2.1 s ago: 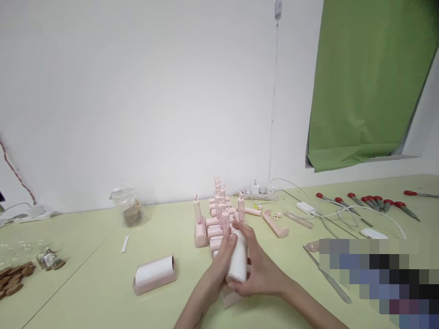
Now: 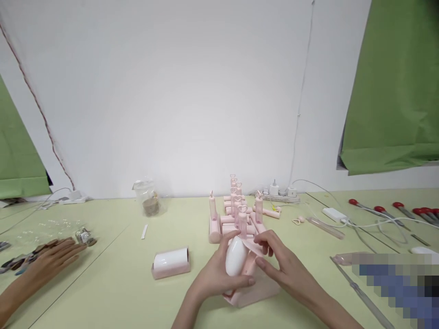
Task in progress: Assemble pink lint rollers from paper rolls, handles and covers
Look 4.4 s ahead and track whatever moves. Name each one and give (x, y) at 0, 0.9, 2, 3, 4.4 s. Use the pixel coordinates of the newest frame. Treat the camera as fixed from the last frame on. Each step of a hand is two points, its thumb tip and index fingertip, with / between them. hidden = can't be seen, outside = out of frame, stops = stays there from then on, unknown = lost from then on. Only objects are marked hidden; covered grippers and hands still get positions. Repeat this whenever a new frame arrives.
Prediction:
translucent pink roller cover: (257, 292) (257, 292) (257, 292) (260, 299) (256, 304)
white paper roll: (236, 256) (229, 294) (252, 250) (252, 285) (257, 296)
pink roller frame: (250, 263) (235, 309) (267, 253) (252, 272) (257, 282)
left hand: (251, 282)/(237, 231) (222, 324)/(238, 273) (260, 275)/(239, 223) (241, 300)/(241, 266) (241, 304)/(240, 274)
right hand: (256, 256)/(253, 250) (253, 306)/(244, 305) (266, 249)/(260, 236) (246, 274)/(240, 268) (320, 227)/(323, 224)

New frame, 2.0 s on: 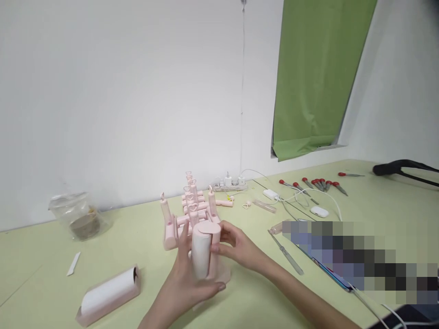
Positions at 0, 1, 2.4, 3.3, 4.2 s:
translucent pink roller cover: (222, 272) (214, 297) (212, 300) (212, 301) (215, 303)
white paper roll: (201, 252) (203, 288) (211, 295) (210, 298) (213, 299)
pink roller frame: (214, 250) (203, 274) (210, 280) (209, 283) (211, 285)
translucent pink handle: (264, 206) (264, 206) (258, 209) (184, 304) (192, 303)
left hand: (210, 275)/(189, 226) (196, 307)/(196, 268) (196, 312)/(194, 279) (197, 312)/(195, 276) (198, 314)/(194, 284)
right hand: (213, 247)/(208, 234) (197, 278)/(192, 273) (261, 208)/(263, 205) (212, 264)/(209, 262) (203, 270)/(204, 268)

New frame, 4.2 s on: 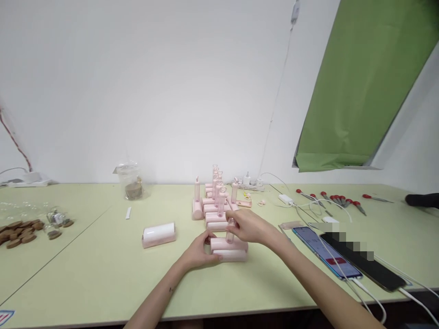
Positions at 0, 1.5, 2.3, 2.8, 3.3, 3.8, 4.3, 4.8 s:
translucent pink roller cover: (230, 256) (232, 251) (233, 255) (238, 258) (239, 247) (226, 246) (230, 236) (230, 236)
white paper roll: (230, 253) (232, 248) (233, 252) (238, 255) (239, 245) (224, 244) (229, 234) (229, 234)
pink roller frame: (229, 244) (233, 244) (234, 245) (237, 247) (237, 242) (226, 237) (223, 229) (223, 229)
translucent pink handle: (230, 230) (228, 225) (228, 225) (229, 228) (230, 226) (222, 224) (220, 215) (220, 215)
pink hanging loop cap: (261, 202) (230, 210) (230, 210) (230, 210) (231, 210) (222, 206) (222, 199) (222, 199)
left hand: (219, 258)/(216, 242) (239, 224)/(235, 228) (239, 224)/(235, 230) (224, 211)/(232, 227) unknown
right hand: (229, 228)/(229, 227) (230, 208)/(230, 216) (229, 210)/(225, 212) (219, 211)/(210, 221) (220, 214)/(218, 226) (228, 244)/(225, 224) (194, 249)/(186, 235) (151, 245)/(154, 229)

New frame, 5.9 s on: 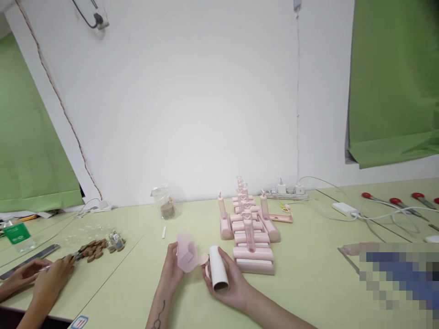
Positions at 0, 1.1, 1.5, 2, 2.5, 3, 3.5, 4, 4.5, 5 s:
translucent pink roller cover: (187, 253) (214, 254) stops
white paper roll: (218, 268) (245, 275) (242, 300) (235, 293) (229, 281) (240, 283) (215, 249) (220, 251) (244, 270) (247, 281)
pink roller frame: (281, 218) (281, 218) (281, 218) (281, 218) (281, 218) (281, 218) (277, 217) (309, 238) (264, 292) (266, 302)
round pink end cap: (204, 260) (195, 282) (223, 268) (219, 272) (227, 293) (240, 314) (215, 268) (224, 270) (244, 296) (245, 308)
round pink end cap: (208, 271) (233, 275) (229, 300) (231, 284) (233, 269) (240, 254) hidden hidden hidden hidden
left hand: (181, 242)/(188, 243) (197, 288)/(195, 264) (221, 270)/(225, 262) (219, 278)/(219, 266) (232, 296)/(219, 279) (222, 264)/(223, 251) (215, 235)/(220, 239) (218, 236)/(220, 237) (245, 254)/(245, 246) (253, 268)/(255, 253)
right hand: (218, 247)/(210, 259) (236, 265)/(233, 265) (227, 293)/(223, 278) (230, 281)/(223, 272) (236, 271)/(229, 257) outside/(231, 249) (284, 215)/(282, 209) (304, 209)/(300, 206) (259, 251)/(262, 254) (260, 257)/(261, 257)

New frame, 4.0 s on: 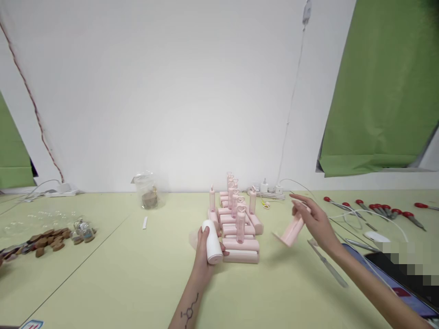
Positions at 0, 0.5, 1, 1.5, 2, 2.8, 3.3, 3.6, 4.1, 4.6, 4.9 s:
translucent pink roller cover: (194, 239) (194, 239) (194, 239) (194, 239) (194, 239) (194, 239) (211, 256) (235, 286) (243, 309) (264, 306) (264, 308)
white paper roll: (212, 241) (235, 259) (240, 269) (246, 269) (251, 279) (244, 262) (282, 272) (254, 273) (241, 302) (262, 302) (262, 303)
pink roller frame: (292, 230) (253, 279) (254, 288) (258, 282) (261, 291) (256, 261) (290, 265) (251, 258) (240, 286) (259, 288) (260, 288)
translucent pink handle: (320, 240) (320, 240) (320, 240) (320, 240) (320, 240) (320, 240) (320, 240) (320, 240) (320, 240) (317, 237) (304, 219)
round pink end cap: (215, 260) (234, 283) (237, 294) hidden hidden hidden hidden hidden hidden hidden hidden
left hand: (211, 227)/(211, 228) (237, 244)/(236, 237) (247, 257)/(247, 243) (255, 293)/(258, 260) (254, 306)/(262, 268) (261, 271)/(253, 248) (199, 260)/(203, 239) (224, 298)/(216, 274) (247, 315)/(223, 271) (251, 304)/(235, 265) (251, 306)/(237, 274)
right hand: (293, 204)/(287, 202) (251, 241)/(253, 244) (252, 246)/(251, 247) (269, 279)/(260, 268) (273, 286)/(256, 279) (257, 258)/(244, 247) (285, 248)/(271, 239) (252, 262)/(239, 245) (238, 293)/(228, 279) (315, 238)/(310, 236) (303, 224)/(296, 218)

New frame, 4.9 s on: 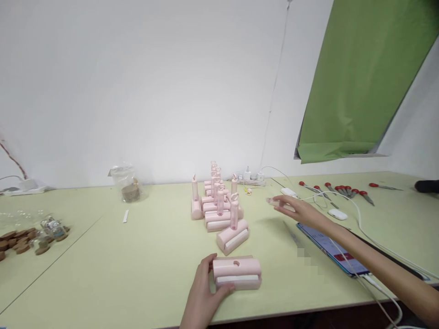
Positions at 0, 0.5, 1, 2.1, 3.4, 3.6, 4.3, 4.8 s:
translucent pink roller cover: (238, 284) (238, 283) (240, 286) (242, 289) (248, 291) (245, 293) (228, 270) (230, 263)
white paper roll: (237, 280) (238, 279) (240, 282) (243, 284) (249, 287) (246, 290) (228, 266) (230, 260)
pink roller frame: (237, 267) (237, 268) (238, 270) (245, 272) (254, 280) (252, 284) (226, 256) (233, 249)
translucent pink handle: (279, 203) (241, 255) (237, 256) (242, 254) (248, 257) (247, 262) (225, 240) (225, 230)
left hand: (228, 284)/(216, 257) (229, 285)/(217, 258) (232, 289)/(218, 269) (232, 290)/(235, 254) (276, 302)/(251, 291) (260, 302)/(245, 288) (208, 278)/(213, 254) (239, 231)/(227, 216)
right hand: (277, 207)/(272, 202) (246, 262)/(245, 256) (238, 266)/(239, 260) (244, 265)/(241, 259) (249, 264)/(245, 258) (237, 272)/(245, 259) (247, 193)/(246, 191) (249, 195)/(250, 199)

